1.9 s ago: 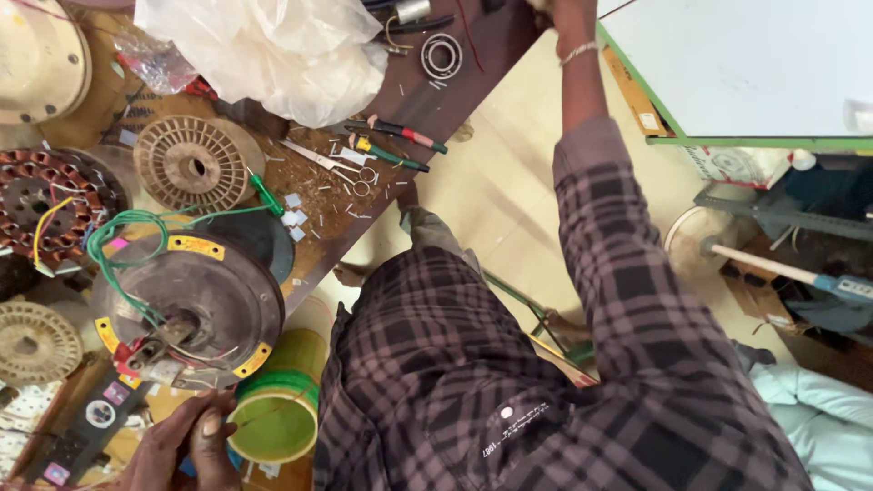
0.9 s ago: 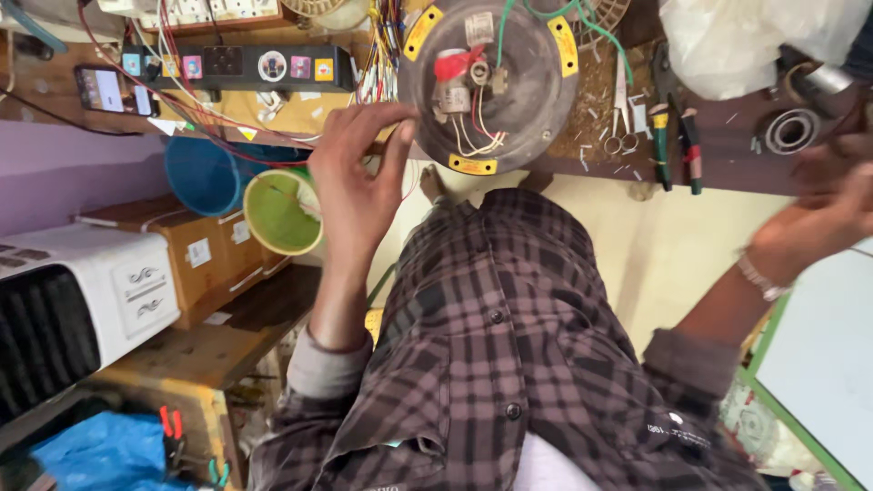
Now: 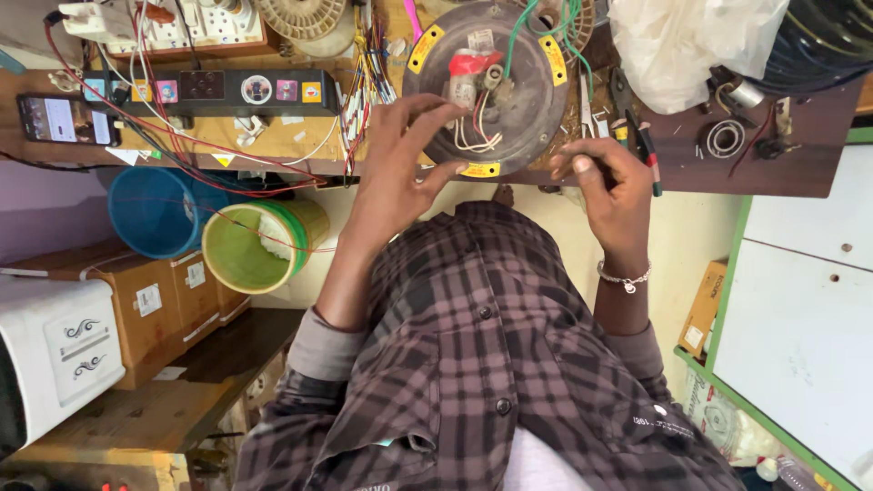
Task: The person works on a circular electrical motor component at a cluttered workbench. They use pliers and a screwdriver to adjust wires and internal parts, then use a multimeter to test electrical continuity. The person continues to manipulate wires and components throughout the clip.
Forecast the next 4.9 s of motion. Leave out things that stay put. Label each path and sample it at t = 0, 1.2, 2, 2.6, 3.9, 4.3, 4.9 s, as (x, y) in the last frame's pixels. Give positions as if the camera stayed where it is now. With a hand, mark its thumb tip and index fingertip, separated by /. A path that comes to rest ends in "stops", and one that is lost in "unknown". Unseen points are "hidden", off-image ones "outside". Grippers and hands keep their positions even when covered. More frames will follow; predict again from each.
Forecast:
round grey fan motor with yellow labels: (486, 90) (486, 90) (486, 90) (486, 90) (442, 54) (460, 54) (482, 56)
silver cylindrical capacitor: (465, 79) (451, 85) (418, 58) (397, 77) (439, 63) (456, 66) (575, 96)
strip of red tape: (471, 63) (426, 94) (391, 83) (366, 75) hidden hidden hidden
short red and white wires: (476, 134) (476, 134) (476, 134) (476, 134) (486, 39) (498, 52) (469, 107)
left hand: (462, 168)/(455, 112) (399, 101)/(402, 88) (361, 94)/(368, 81) (289, 53)/(307, 51) (465, 60)/outside (472, 58)/outside (474, 60)/outside
right hand: (580, 156)/(568, 149) (601, 141)/(582, 143) (424, 91)/(445, 60) (414, 115)/(440, 96) (451, 113)/(474, 77) (446, 114)/(471, 82) (574, 115)/(587, 105)

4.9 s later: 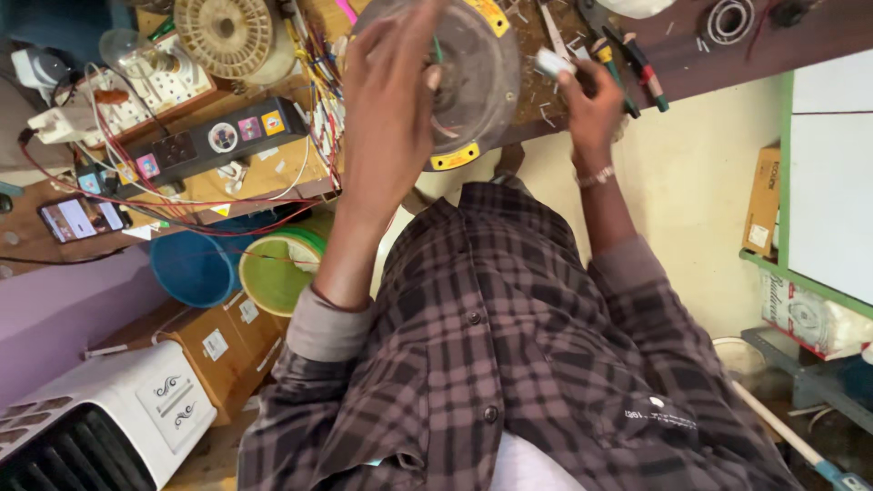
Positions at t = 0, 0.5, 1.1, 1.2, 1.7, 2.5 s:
round grey fan motor with yellow labels: (439, 79) (437, 78) (417, 79) (423, 80) (500, 44) (500, 44)
silver cylindrical capacitor: (554, 64) hidden hidden hidden (575, 25) (575, 25)
green and yellow handled pliers: (608, 65) (608, 65) (608, 65) (608, 65) (608, 65) (654, 59)
short red and white wires: (443, 130) (427, 110) (409, 89) (408, 92) (402, 112) (426, 100)
left hand: (435, 81)/(430, 11) (444, 116)/(426, 51) (394, 117)/(398, 91) (395, 124)/(402, 95) (415, 134)/(406, 125) (359, 190)/(374, 188)
right hand: (563, 74)/(574, 58) (544, 85)/(540, 83) (566, 80)/(559, 84) (568, 83)/(563, 84) (668, 57)/(673, 55) (641, 81)/(659, 48)

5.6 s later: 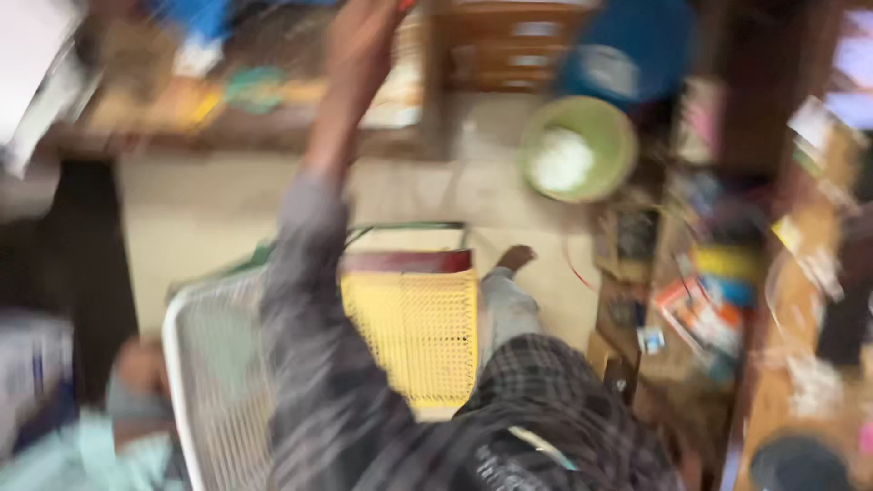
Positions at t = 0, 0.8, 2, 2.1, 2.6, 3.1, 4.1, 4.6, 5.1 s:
orange-handled pliers: (405, 5) outside outside outside outside outside outside outside outside
left hand: (403, 7)/outside outside outside outside outside outside outside outside outside
right hand: (775, 283)/(792, 271) outside outside outside outside outside outside outside outside

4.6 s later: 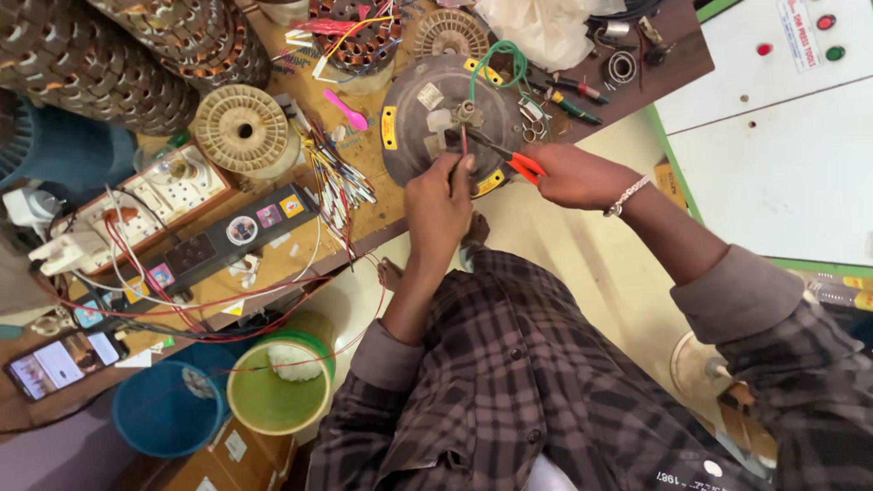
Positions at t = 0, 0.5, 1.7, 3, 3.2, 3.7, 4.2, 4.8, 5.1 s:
round grey fan motor with yellow labels: (452, 125) (462, 127) (455, 131) (464, 139) (463, 137) (467, 168) stops
orange-handled pliers: (513, 158) (535, 158) (529, 159) (534, 165) (537, 165) (603, 197) (539, 213) (652, 248) (711, 267)
short red and white wires: (464, 140) (481, 142) (470, 152) (478, 160) (477, 162) (394, 209) (404, 286) hidden hidden
left hand: (468, 158)/(467, 163) (484, 159)/(481, 164) (483, 168)/(473, 168) (481, 176)/(477, 155) (481, 178)/(479, 158) (394, 227)/(389, 216) (404, 296)/(404, 298) (422, 271)/(417, 274) (427, 276)/(422, 273)
right hand: (545, 182)/(531, 174) (565, 187)/(541, 171) (554, 192)/(529, 166) (530, 190)/(533, 196) (533, 190)/(537, 197) (589, 221)/(593, 215) (536, 226)/(532, 204) (575, 187)/(574, 169) (619, 232)/(620, 210)

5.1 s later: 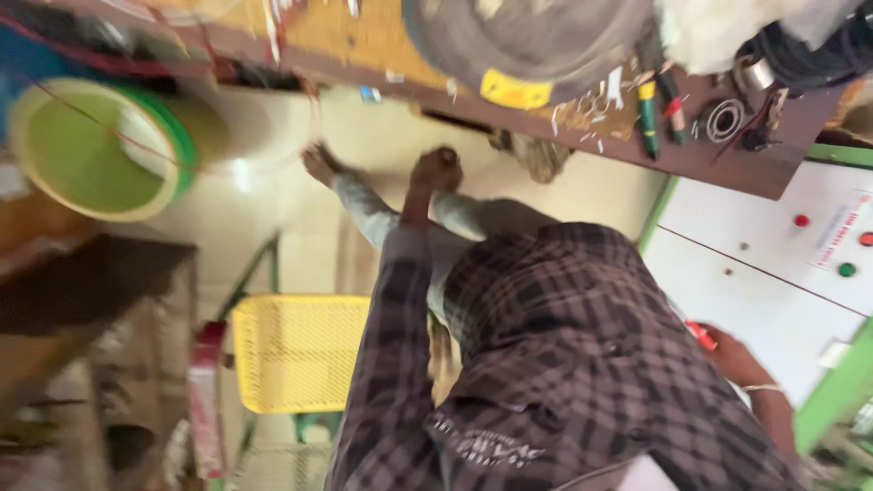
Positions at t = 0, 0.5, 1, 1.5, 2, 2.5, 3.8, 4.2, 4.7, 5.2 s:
round grey fan motor with yellow labels: (525, 34) (525, 34) (515, 1) (494, 17) (493, 46) (489, 43) (494, 53) (493, 49) (513, 54) (515, 60)
orange-handled pliers: (700, 334) (683, 133) (803, 88) stops
green-handled screwdriver: hidden hidden hidden hidden (809, 92) (788, 108) (758, 104) (765, 95) (862, 94) (821, 87)
left hand: (464, 154)/(460, 148) (538, 144)/(538, 136) (706, 57)/(700, 40) (747, 81)/outside (710, 95)/outside (698, 94)/outside (697, 99)/outside (694, 95)/outside (699, 100)/outside (700, 100)/outside
right hand: (652, 254)/(665, 238) (643, 136)/(671, 121) (679, 94)/(688, 76) (654, 44)/(681, 12) (813, 100)/(808, 70) (783, 109)/(783, 86) (776, 102)/(740, 99) (773, 81)/(771, 120) (841, 117)/(860, 63) (810, 101)/(818, 76)

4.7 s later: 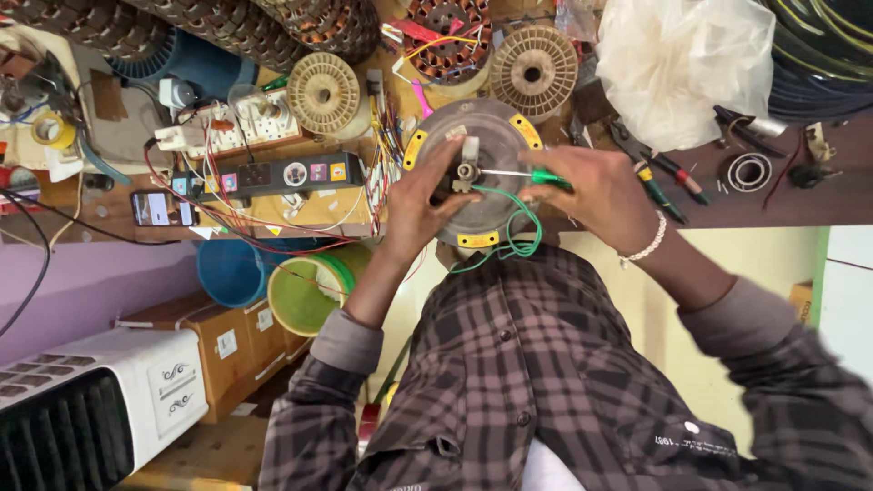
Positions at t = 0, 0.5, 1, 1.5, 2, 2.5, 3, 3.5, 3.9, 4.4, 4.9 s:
round grey fan motor with yellow labels: (475, 170) (472, 170) (474, 172) (466, 176) (463, 181) stops
left hand: (481, 199)/(459, 133) (483, 199)/(459, 134) (481, 201)/(461, 136) (478, 203)/(451, 141) stops
right hand: (526, 196)/(527, 157) (525, 185)/(541, 163) (522, 194)/(550, 167) (520, 194)/(544, 174) (518, 193)/(542, 173) (519, 194)/(537, 174) (521, 205)/(534, 177) (531, 173)/(528, 186) (527, 180)/(539, 201) (519, 186)/(535, 176) (534, 209)/(534, 174)

